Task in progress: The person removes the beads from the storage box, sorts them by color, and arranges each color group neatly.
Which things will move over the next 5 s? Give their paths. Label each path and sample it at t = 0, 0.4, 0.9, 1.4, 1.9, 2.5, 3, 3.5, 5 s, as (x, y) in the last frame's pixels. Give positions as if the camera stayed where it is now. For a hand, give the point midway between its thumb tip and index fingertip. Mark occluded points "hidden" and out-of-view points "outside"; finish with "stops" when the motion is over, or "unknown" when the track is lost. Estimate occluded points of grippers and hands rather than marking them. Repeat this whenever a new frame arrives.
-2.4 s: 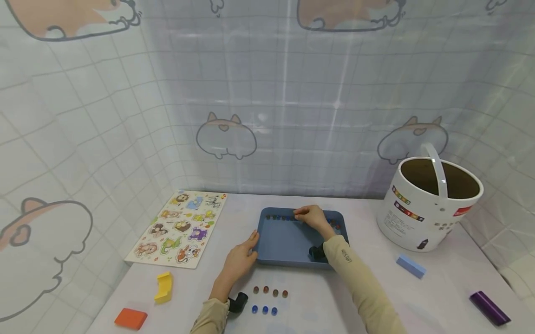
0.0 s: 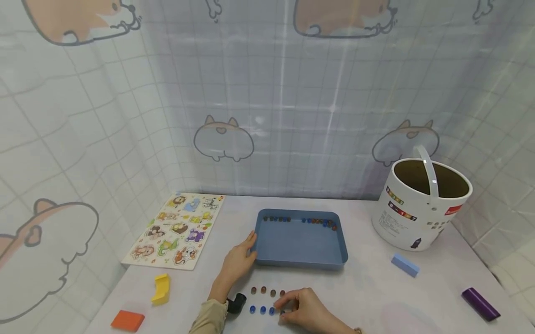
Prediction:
reddish-brown bead: hidden hidden hidden hidden hidden hidden hidden (295, 217) (291, 283)
right hand: (269, 316) (276, 275) (287, 216) (282, 204) (280, 210) (281, 221) (288, 221) (288, 215) (283, 285)

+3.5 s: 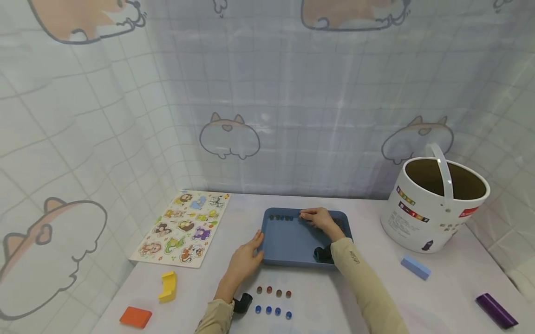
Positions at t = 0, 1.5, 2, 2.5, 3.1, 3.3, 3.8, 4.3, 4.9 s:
reddish-brown bead: (301, 216) (297, 284) (298, 292) stops
right hand: (294, 214) (289, 285) (286, 298) (288, 279) (298, 212) (300, 211) (297, 219) (299, 222) (297, 215)

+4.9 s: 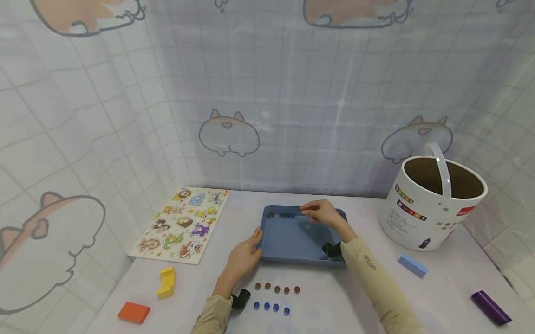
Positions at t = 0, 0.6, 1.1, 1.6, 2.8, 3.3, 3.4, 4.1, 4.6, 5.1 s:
blue bead: (302, 212) (299, 247) (297, 300) (298, 310) stops
right hand: (296, 213) (292, 247) (290, 302) (288, 316) (313, 206) (306, 210) (305, 211) (310, 219) stops

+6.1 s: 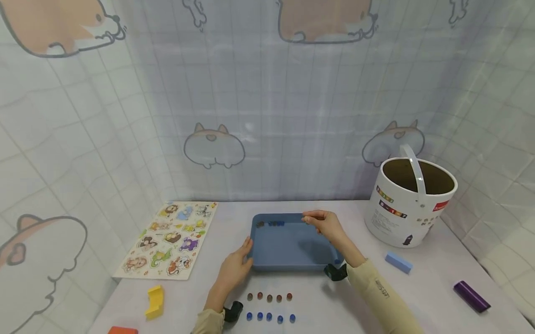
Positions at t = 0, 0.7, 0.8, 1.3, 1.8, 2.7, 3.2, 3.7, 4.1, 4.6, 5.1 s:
reddish-brown bead: (304, 220) (297, 281) (297, 287) (296, 296) stops
reddish-brown bead: hidden hidden hidden hidden hidden hidden hidden hidden (259, 232) (263, 222) (285, 241)
right hand: (298, 218) (290, 280) (290, 287) (285, 297) (287, 282) (269, 212) (254, 224) (251, 227) (249, 232) (254, 222) (280, 243)

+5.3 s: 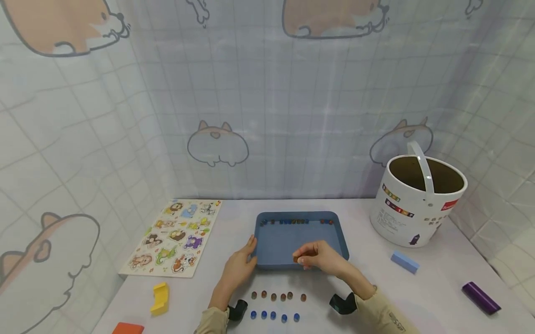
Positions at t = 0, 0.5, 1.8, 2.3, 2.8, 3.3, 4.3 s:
reddish-brown bead: (295, 260) (313, 291) (315, 298) stops
blue bead: hidden (306, 221) (306, 221) (306, 221) (305, 221) (305, 221) (306, 264)
right hand: (289, 261) (306, 291) (309, 207) (299, 213) (298, 222) (298, 224) (301, 267)

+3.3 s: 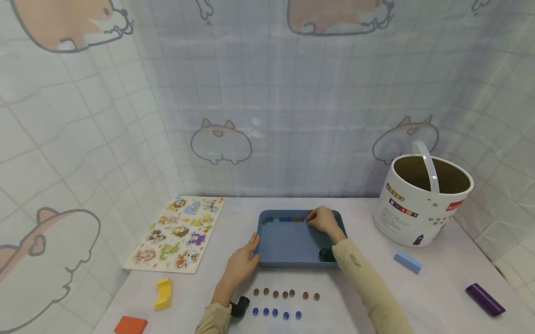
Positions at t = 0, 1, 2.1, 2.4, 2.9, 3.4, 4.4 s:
blue bead: (308, 220) (308, 263) (309, 319) stops
right hand: (301, 223) (303, 265) (299, 296) (300, 235) (292, 212) (293, 219) (278, 223)

